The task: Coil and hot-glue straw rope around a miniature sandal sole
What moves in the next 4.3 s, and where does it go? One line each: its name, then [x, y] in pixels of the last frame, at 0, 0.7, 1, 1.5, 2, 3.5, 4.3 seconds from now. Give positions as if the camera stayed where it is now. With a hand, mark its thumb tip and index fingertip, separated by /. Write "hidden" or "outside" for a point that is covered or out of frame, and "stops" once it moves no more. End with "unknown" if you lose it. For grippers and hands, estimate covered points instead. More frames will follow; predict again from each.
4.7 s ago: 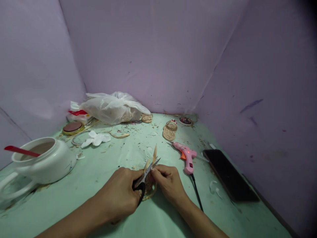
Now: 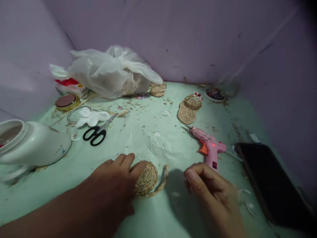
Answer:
coiled straw rope sandal sole: [142, 180] [137, 173] [147, 167] [147, 169] [144, 168] [143, 157] [142, 157]
pink hot glue gun: [209, 145] [209, 145] [209, 145] [209, 145] [209, 145] [211, 139] [189, 170]
left hand: [126, 198]/[144, 172] [123, 187]/[136, 163] [140, 181]/[143, 153] [143, 188]/[145, 158] [142, 183]/[142, 173] [139, 168]/[139, 157] [140, 167]/[139, 158]
right hand: [186, 171]/[187, 188] [185, 168]/[183, 165] [159, 181]/[161, 160] [170, 173]/[179, 155] [153, 181]/[148, 181] [202, 159]/[203, 157] [170, 191]/[176, 188]

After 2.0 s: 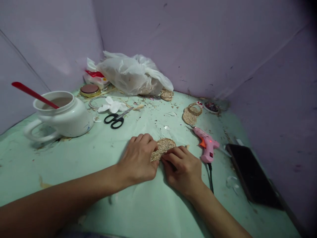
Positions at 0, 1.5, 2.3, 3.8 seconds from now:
coiled straw rope sandal sole: [158, 149] [157, 141] [156, 142] [161, 141]
pink hot glue gun: [207, 143] [211, 134] [194, 153] [200, 163]
left hand: [156, 160]/[157, 153] [153, 149]/[153, 142] [154, 149]/[153, 142] [153, 160]/[161, 166]
right hand: [166, 159]/[161, 160] [204, 147]/[204, 147] [181, 164]/[184, 166] [197, 174]/[192, 170]

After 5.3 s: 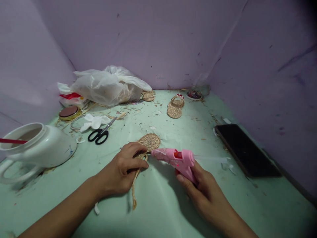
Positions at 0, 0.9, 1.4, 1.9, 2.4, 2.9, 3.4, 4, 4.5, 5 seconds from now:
pink hot glue gun: [179, 160] [185, 162] [189, 161] [192, 158] [192, 154] [190, 151] [195, 132] [190, 127] stops
left hand: [141, 167]/[150, 170] [140, 167]/[149, 170] [140, 166]/[150, 170] [141, 165]/[151, 169] [140, 165]/[150, 169] [140, 166]/[150, 169] [138, 166]/[153, 168] [141, 159]/[141, 139] stops
right hand: [178, 175]/[184, 180] [183, 178]/[190, 187] [185, 176]/[186, 180] [187, 170]/[187, 172] [189, 168]/[191, 176] [187, 163]/[184, 161] [192, 142]/[193, 147] [164, 154]/[169, 152] [159, 156]/[156, 155] [163, 148]/[160, 150]

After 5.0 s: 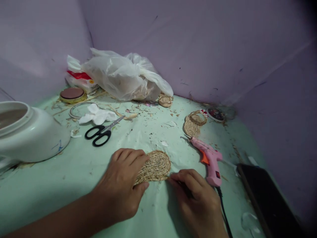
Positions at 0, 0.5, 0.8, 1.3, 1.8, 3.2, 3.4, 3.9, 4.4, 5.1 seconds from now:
coiled straw rope sandal sole: [149, 168] [150, 168] [150, 168] [150, 167] [150, 168] [151, 169] [151, 168] [153, 170] [153, 164] [156, 161]
left hand: [143, 180]/[152, 160] [142, 180]/[152, 161] [142, 179]/[152, 161] [143, 178]/[151, 161] [143, 177]/[151, 159] [150, 181]/[154, 162] [149, 180]/[155, 160] [147, 183]/[148, 172] [147, 183]/[150, 180] [147, 179]/[149, 177]
right hand: [176, 179]/[171, 179] [180, 176]/[174, 174] [181, 173]/[172, 170] [182, 167]/[173, 166] [182, 167]/[172, 165] [161, 180]/[168, 159] [161, 179]/[169, 156] [168, 183]/[168, 169] [158, 183]/[153, 180] [157, 181]/[157, 176]

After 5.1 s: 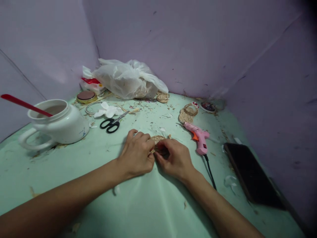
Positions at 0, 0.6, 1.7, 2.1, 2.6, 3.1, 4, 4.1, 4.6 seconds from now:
coiled straw rope sandal sole: [156, 141] [157, 145] [157, 147] [157, 147] [157, 147] [156, 145] [146, 149] [147, 148] [153, 146]
left hand: [150, 153]/[151, 152] [156, 154]/[154, 149] [161, 153]/[161, 150] [161, 155]/[161, 149] [159, 154]/[162, 149] [150, 145]/[155, 146] [138, 138]/[136, 144] [137, 136]/[134, 145] [145, 152]/[151, 156]
right hand: [158, 155]/[157, 151] [165, 153]/[161, 152] [172, 155]/[170, 152] [176, 152]/[173, 149] [175, 147]/[171, 149] [171, 154]/[165, 153] [164, 158]/[157, 157] [164, 158]/[158, 155] [165, 157]/[160, 157]

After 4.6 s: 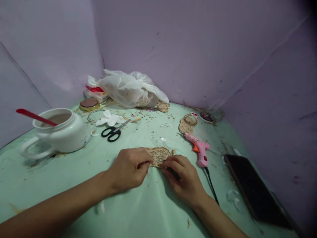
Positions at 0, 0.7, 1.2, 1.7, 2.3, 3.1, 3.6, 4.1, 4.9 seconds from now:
left hand: [148, 163]/[153, 167] [150, 167]/[153, 167] [151, 164]/[153, 165] [149, 165]/[152, 167] [149, 163]/[156, 152] [148, 164]/[151, 162] [149, 164]/[152, 165] [147, 162]/[151, 158] [148, 164]/[151, 162]
right hand: [167, 168]/[162, 168] [166, 168]/[161, 166] [161, 167]/[157, 166] [159, 163]/[156, 160] [159, 165]/[155, 163] [156, 165]/[152, 165] [155, 161]/[155, 168] [156, 164]/[153, 164] [169, 171]/[164, 167]

